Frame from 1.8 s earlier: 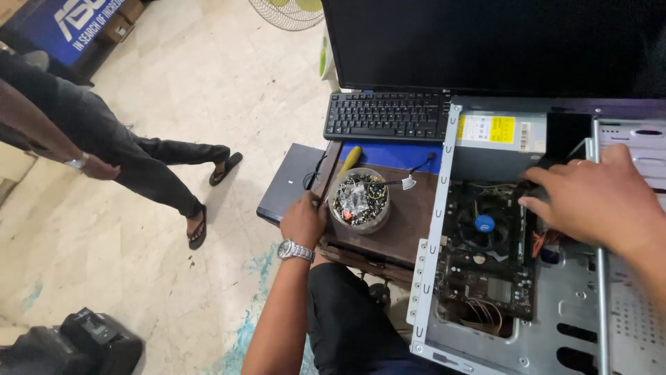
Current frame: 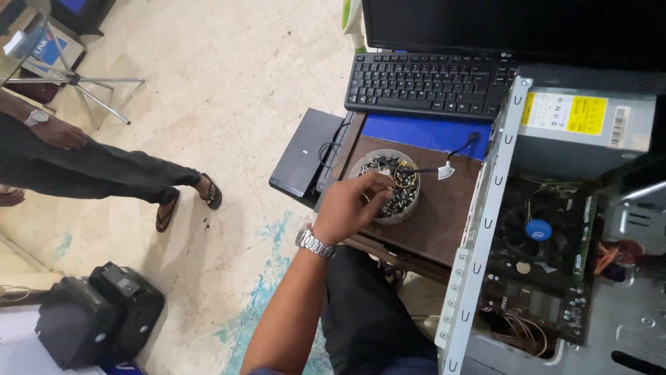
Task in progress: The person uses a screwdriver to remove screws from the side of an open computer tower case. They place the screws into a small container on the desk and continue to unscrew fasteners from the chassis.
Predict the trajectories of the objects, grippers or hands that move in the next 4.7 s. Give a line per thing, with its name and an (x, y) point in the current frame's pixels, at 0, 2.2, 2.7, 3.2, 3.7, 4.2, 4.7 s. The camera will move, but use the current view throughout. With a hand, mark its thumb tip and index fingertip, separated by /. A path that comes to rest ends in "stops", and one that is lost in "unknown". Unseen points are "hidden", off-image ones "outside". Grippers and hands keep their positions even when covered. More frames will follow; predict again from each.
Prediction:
small metal screw: hidden hidden (381, 197) (416, 223) (559, 194) (541, 181) (526, 180)
left hand: (388, 191)/(392, 182) (377, 211)/(379, 203) (382, 202)/(379, 198) (414, 231)/(405, 225) (543, 201)/(556, 188) (526, 190)/(532, 179) (517, 187)/(524, 174)

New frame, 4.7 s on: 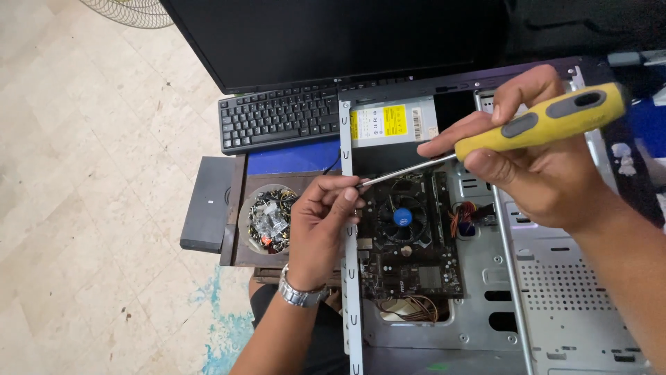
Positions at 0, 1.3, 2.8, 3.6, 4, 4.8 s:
yellow-handled screwdriver: (475, 148) (473, 127) (441, 146) (455, 142) (458, 139) (462, 145)
left hand: (353, 195)/(356, 182) (353, 226)/(370, 220) (354, 230)/(373, 233) (296, 222)/(304, 214) (280, 228)/(289, 218) (288, 231)/(296, 217)
right hand: (470, 156)/(497, 123) (452, 153)/(475, 78) (439, 161)/(433, 123) (453, 131)/(451, 94) (464, 119)/(456, 87) (474, 118)/(459, 85)

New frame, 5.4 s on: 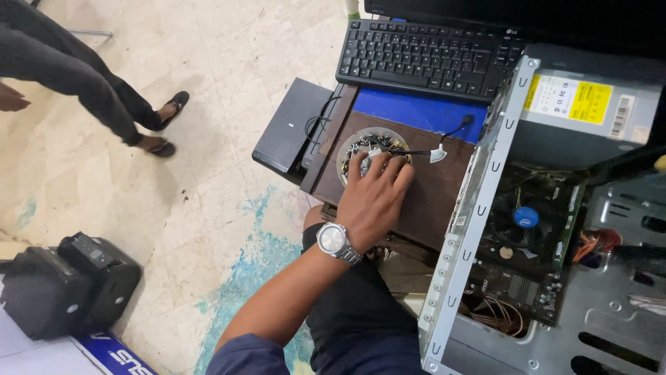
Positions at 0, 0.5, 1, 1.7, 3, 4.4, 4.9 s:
yellow-handled screwdriver: (659, 165) outside outside outside outside outside outside
right hand: (632, 114)/(625, 69) outside outside outside outside outside outside

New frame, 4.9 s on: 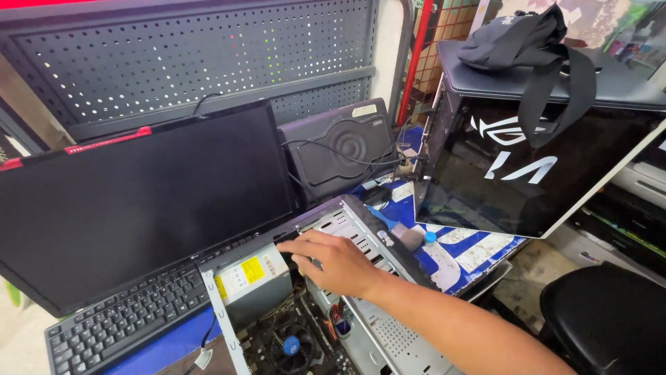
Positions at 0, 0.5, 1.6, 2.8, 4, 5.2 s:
yellow-handled screwdriver: (315, 260) (303, 268) stops

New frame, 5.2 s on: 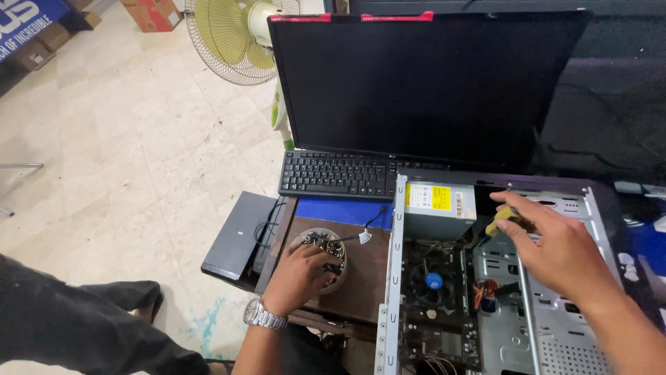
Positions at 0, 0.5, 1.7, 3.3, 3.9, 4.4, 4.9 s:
yellow-handled screwdriver: (494, 226) (497, 225) (495, 226) (429, 274) (356, 242) (391, 271) (438, 285)
left hand: (329, 275)/(339, 262) (325, 274)/(333, 266) (323, 270)/(325, 258) (331, 265)/(329, 263) (325, 269)/(319, 265) (313, 287)/(298, 284) (328, 268)/(326, 263)
right hand: (502, 226)/(495, 193) (501, 227)/(496, 187) (503, 224)/(505, 182) (473, 276)/(471, 257) (378, 239)/(384, 221) (438, 263)/(443, 246) (482, 285)/(476, 265)

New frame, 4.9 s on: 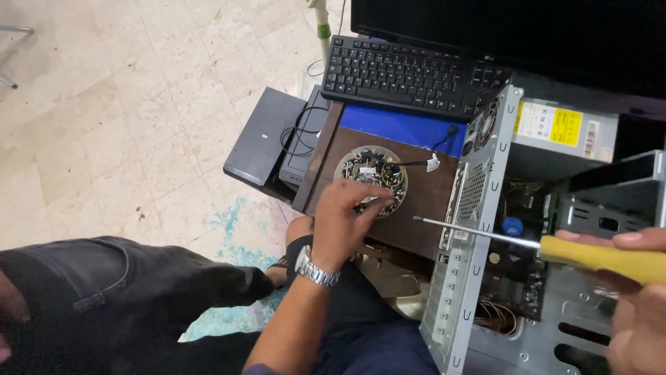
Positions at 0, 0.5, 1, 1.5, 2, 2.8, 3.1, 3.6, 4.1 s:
yellow-handled screwdriver: (549, 248) (497, 213) (508, 219) (556, 246) (602, 295) (650, 312) outside outside (656, 319)
small metal screw: hidden hidden hidden (379, 214) (442, 246) (459, 252) (468, 270) (518, 270) (503, 275)
left hand: (390, 201)/(390, 195) (385, 203)/(383, 197) (383, 198)/(384, 193) (376, 219)/(376, 212) (438, 247)/(433, 243) (457, 252)/(453, 252) (466, 271)/(463, 269) (473, 265)/(475, 248) (432, 243)/(436, 236)
right hand: (638, 265)/(615, 232) (562, 226)/(585, 209) (583, 235)/(607, 225) outside/(627, 223) outside outside outside outside outside

